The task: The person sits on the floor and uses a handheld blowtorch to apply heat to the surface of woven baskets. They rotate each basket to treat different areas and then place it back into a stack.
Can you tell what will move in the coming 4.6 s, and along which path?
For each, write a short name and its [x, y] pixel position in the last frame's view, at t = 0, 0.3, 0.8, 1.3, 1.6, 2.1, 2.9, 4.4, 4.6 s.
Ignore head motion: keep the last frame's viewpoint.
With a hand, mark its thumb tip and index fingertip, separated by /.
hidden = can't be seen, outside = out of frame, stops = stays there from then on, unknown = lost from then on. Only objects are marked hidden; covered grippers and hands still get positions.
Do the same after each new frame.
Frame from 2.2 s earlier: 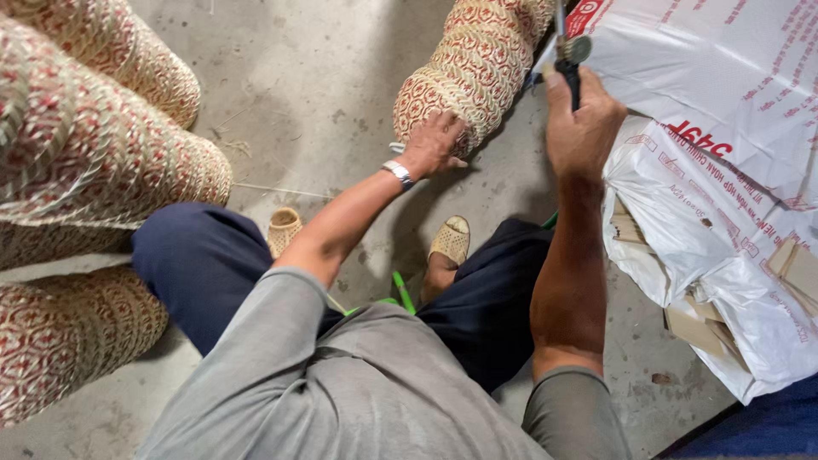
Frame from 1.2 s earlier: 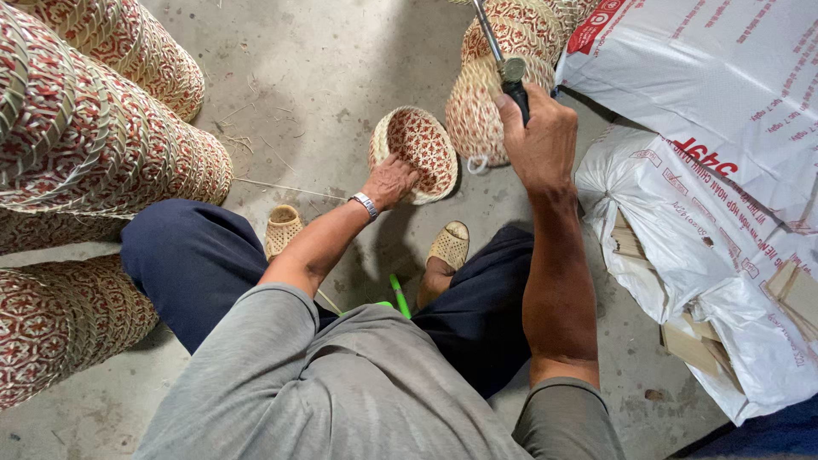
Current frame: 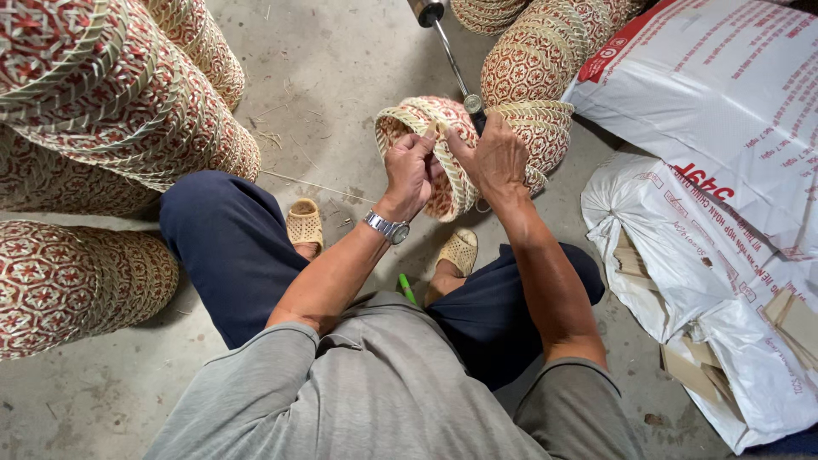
handheld gas blowtorch: [460, 82] [474, 80] [474, 79] [503, 80] [488, 107] [503, 79] [496, 82] [491, 64] [502, 69]
red and cream woven basket: [429, 151] [429, 152] [416, 137] [360, 65] [338, 49] [342, 42] [342, 20] [350, 24] [349, 13]
left hand: [427, 132]/[427, 144] [431, 139]/[425, 156] [411, 130]/[408, 152] [326, 55]/[343, 67] [271, 4]/[285, 43] [255, 0]/[280, 8] [252, 5]/outside outside/[310, 21] outside/[307, 10]
right hand: [447, 134]/[485, 133] [458, 125]/[488, 132] [474, 125]/[493, 128] [516, 124]/[523, 127] [529, 149]/[536, 153] [553, 129]/[568, 145] [538, 131]/[546, 143] [538, 105]/[527, 107] [543, 110]/[548, 124]

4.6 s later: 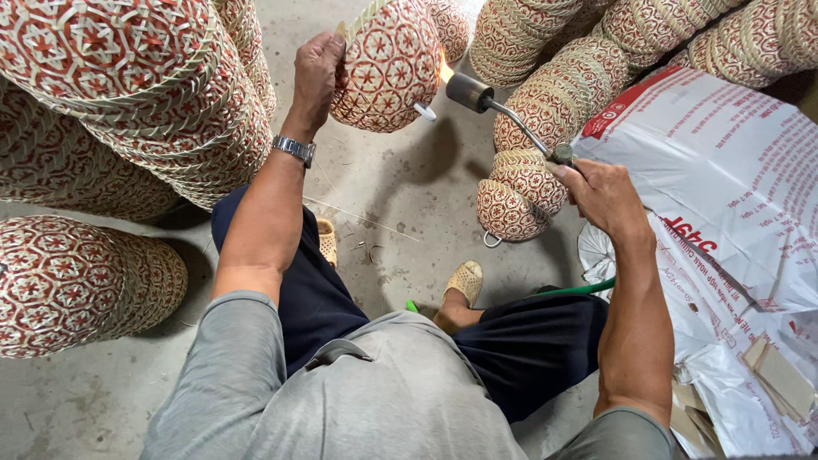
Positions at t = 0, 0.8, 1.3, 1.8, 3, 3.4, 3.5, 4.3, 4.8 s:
handheld gas blowtorch: [521, 126] [499, 123] [489, 144] [500, 133] [515, 103] [507, 133] [505, 138] [513, 128] [538, 112]
red and cream woven basket: [387, 64] [391, 63] [374, 60] [372, 56] [403, 75] [378, 70] [380, 68] [397, 61] [389, 47]
left hand: [338, 34]/[350, 57] [366, 56]/[380, 52] [324, 45]/[335, 37] [314, 32]/[330, 26] [369, 57]/[381, 52] [338, 44]/[347, 37] [333, 38]/[344, 33] [387, 75]/[386, 69] [397, 118]/[410, 110]
right hand: [557, 166]/[558, 178] [525, 158]/[528, 163] [518, 179]/[526, 182] [538, 169]/[548, 191] [544, 139]/[548, 161] [540, 176]/[546, 193] [544, 174]/[553, 199] [555, 170]/[562, 199] [563, 154]/[571, 188]

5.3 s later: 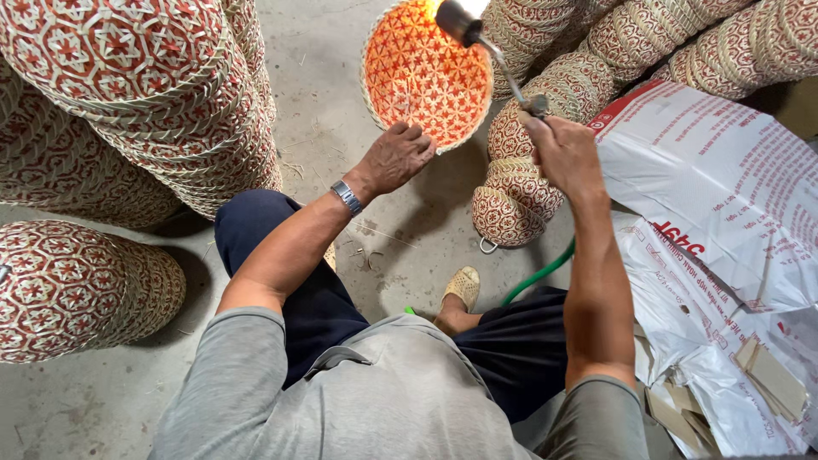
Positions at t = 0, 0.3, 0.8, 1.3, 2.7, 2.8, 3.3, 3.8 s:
handheld gas blowtorch: [514, 86] [513, 90] [526, 96] [532, 102] [488, 126] [508, 116] [491, 108] [518, 116]
red and cream woven basket: [427, 74] [426, 84] [445, 109] [465, 173] [436, 88] [435, 85] [429, 80] [415, 65]
left hand: [423, 159]/[429, 143] [428, 169]/[439, 148] [452, 197]/[468, 171] [421, 138]/[417, 117] [393, 116]/[386, 101] [393, 116]/[382, 99] [390, 112]/[377, 93] [380, 102]/[366, 87]
right hand: [527, 117]/[533, 149] [515, 131]/[520, 151] [499, 141]/[506, 155] [526, 160]/[542, 169] [498, 172]/[507, 175] [508, 166]/[513, 171] [495, 157]/[504, 163] [523, 167]/[529, 178]

